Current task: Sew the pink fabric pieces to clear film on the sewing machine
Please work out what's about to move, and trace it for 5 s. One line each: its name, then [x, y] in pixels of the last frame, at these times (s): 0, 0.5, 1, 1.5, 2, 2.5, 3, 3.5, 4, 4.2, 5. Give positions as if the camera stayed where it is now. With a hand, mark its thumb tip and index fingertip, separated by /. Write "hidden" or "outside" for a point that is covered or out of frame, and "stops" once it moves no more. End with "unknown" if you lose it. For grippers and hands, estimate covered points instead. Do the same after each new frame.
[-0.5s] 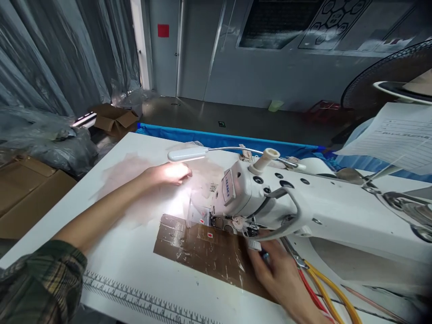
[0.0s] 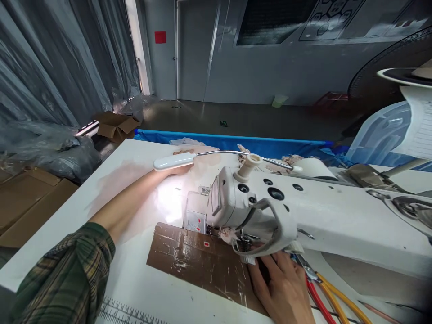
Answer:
sheer pink fabric piece: [190, 176] [189, 167] hidden hidden hidden hidden hidden hidden hidden hidden hidden
sheer pink fabric piece: hidden hidden [124, 199] [165, 250] [185, 266] [185, 260] [181, 291] [199, 251] [196, 250] [196, 256] [190, 249]
right hand: [255, 257]/[249, 250] [253, 258]/[246, 244] [250, 256]/[241, 240] [251, 257]/[241, 241] [222, 296]/[214, 269] [207, 264]/[198, 248] [192, 288]/[188, 247] [215, 242]/[212, 238] [219, 246]/[213, 237] [216, 243]/[210, 239] [209, 268]/[205, 259]

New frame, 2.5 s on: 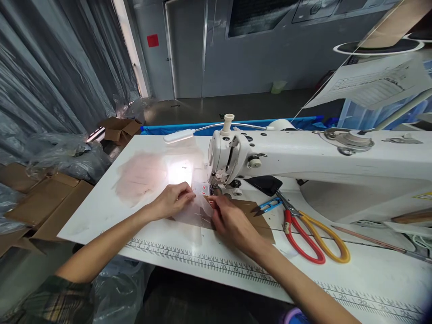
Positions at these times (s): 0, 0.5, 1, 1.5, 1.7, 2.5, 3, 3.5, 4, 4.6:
sheer pink fabric piece: [196, 210] [195, 222] [207, 207] [205, 207] [204, 208] [199, 206] [200, 199] [201, 206] [203, 205] [203, 202]
left hand: [196, 195]/[191, 200] [208, 209]/[195, 223] [196, 178]/[193, 180] [204, 165]/[208, 163] [197, 189]/[200, 193] [196, 196]/[201, 194] [206, 205]/[206, 199] [199, 210]/[200, 211] [201, 211]/[198, 214] [200, 208]/[201, 211]
right hand: [213, 211]/[206, 203] [203, 222]/[197, 200] [218, 196]/[216, 198] [221, 199]/[217, 198] [219, 197]/[215, 199] [215, 216]/[212, 211] [212, 205]/[211, 209] [215, 207]/[206, 199] stops

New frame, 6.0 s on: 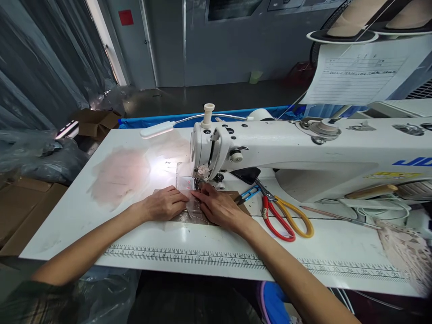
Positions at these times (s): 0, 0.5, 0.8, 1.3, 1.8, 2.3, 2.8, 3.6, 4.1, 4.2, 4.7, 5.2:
sheer pink fabric piece: [188, 198] [188, 198] [188, 199] [187, 196] [186, 195] [187, 193] [186, 191] [188, 189] [188, 189] [188, 189] [188, 188] [187, 192]
left hand: [185, 203]/[182, 208] [186, 204]/[184, 207] [186, 205]/[186, 209] [187, 205]/[186, 207] [185, 196]/[184, 195] [188, 196]/[190, 189] [190, 196]/[191, 187] [192, 197]/[193, 187] [192, 197]/[193, 187] [192, 197]/[193, 187] [192, 196]/[193, 187] [189, 202]/[190, 189]
right hand: [201, 202]/[190, 192] [204, 201]/[191, 193] [202, 202]/[191, 194] [205, 209]/[192, 204] [205, 209]/[192, 203] [206, 209]/[192, 203] [205, 206]/[193, 200] [207, 207]/[195, 199] [207, 208]/[196, 200] [206, 208]/[195, 199] [205, 207]/[196, 201] [213, 195]/[201, 191]

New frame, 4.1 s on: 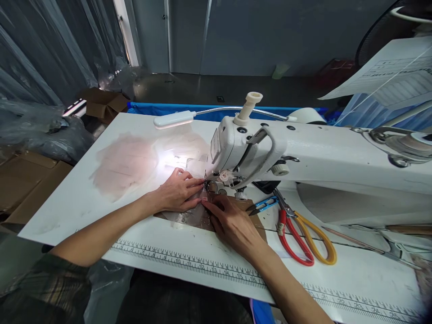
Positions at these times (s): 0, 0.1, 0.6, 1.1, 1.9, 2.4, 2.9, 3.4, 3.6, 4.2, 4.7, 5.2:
sheer pink fabric piece: [196, 189] [196, 189] [198, 188] [196, 193] [197, 197] [197, 198] [196, 196] [197, 196] [197, 196] [198, 195] [198, 194] [197, 192]
left hand: [201, 199]/[203, 187] [201, 199]/[203, 187] [201, 198]/[203, 187] [197, 204]/[199, 190] [194, 206]/[198, 204] [190, 215]/[201, 209] [195, 212]/[196, 211] [198, 213]/[195, 212] [196, 211]/[193, 212] [198, 212]/[197, 213] [194, 199]/[196, 197] [198, 201]/[201, 190]
right hand: [215, 213]/[204, 201] [215, 212]/[203, 201] [214, 212]/[204, 203] [225, 201]/[212, 193] [212, 203]/[200, 193] [214, 203]/[201, 192] [212, 205]/[201, 193] [213, 205]/[201, 194] [214, 206]/[201, 195] [217, 211]/[202, 202] [216, 214]/[199, 206] [216, 214]/[199, 206]

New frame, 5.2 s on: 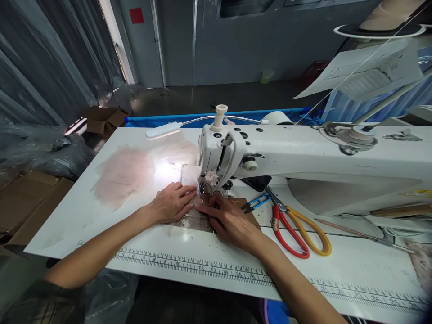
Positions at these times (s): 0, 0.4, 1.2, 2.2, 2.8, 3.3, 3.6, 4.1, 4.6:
left hand: [194, 203]/[197, 194] [196, 206]/[195, 195] [196, 201]/[198, 191] [196, 201]/[198, 192] [197, 200]/[198, 192] [196, 201]/[198, 191] [198, 197]/[196, 199] [198, 199]/[197, 191] [191, 207]/[198, 207]
right hand: [212, 216]/[195, 209] [212, 216]/[196, 208] [212, 213]/[198, 205] [210, 213]/[198, 206] [210, 213]/[198, 206] [209, 213]/[198, 205] [208, 211]/[199, 201] [215, 203]/[207, 191] [218, 197]/[214, 198]

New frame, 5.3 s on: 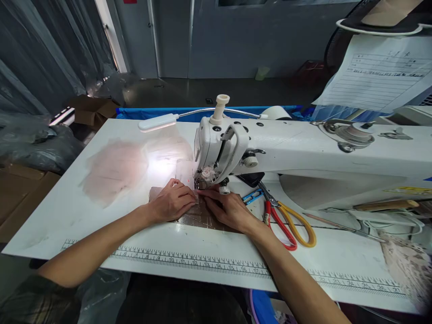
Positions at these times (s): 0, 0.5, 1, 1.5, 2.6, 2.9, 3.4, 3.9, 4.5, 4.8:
sheer pink fabric piece: [188, 183] [188, 183] [187, 184] [187, 180] [186, 175] [185, 173] [184, 171] [182, 169] [184, 151] [183, 151]
left hand: [195, 201]/[195, 202] [196, 204]/[192, 206] [190, 211]/[192, 209] [188, 209]/[192, 206] [191, 204]/[191, 192] [193, 202]/[193, 187] [193, 202]/[192, 187] [188, 187]/[191, 180] [184, 154]/[185, 158] [183, 156]/[184, 155]
right hand: [208, 197]/[198, 192] [206, 200]/[196, 193] [207, 204]/[196, 198] [206, 203]/[195, 194] [203, 200]/[196, 191] [213, 195]/[203, 192] [217, 187]/[215, 191] [213, 192]/[212, 193] [214, 196]/[210, 194] [214, 196]/[211, 193]

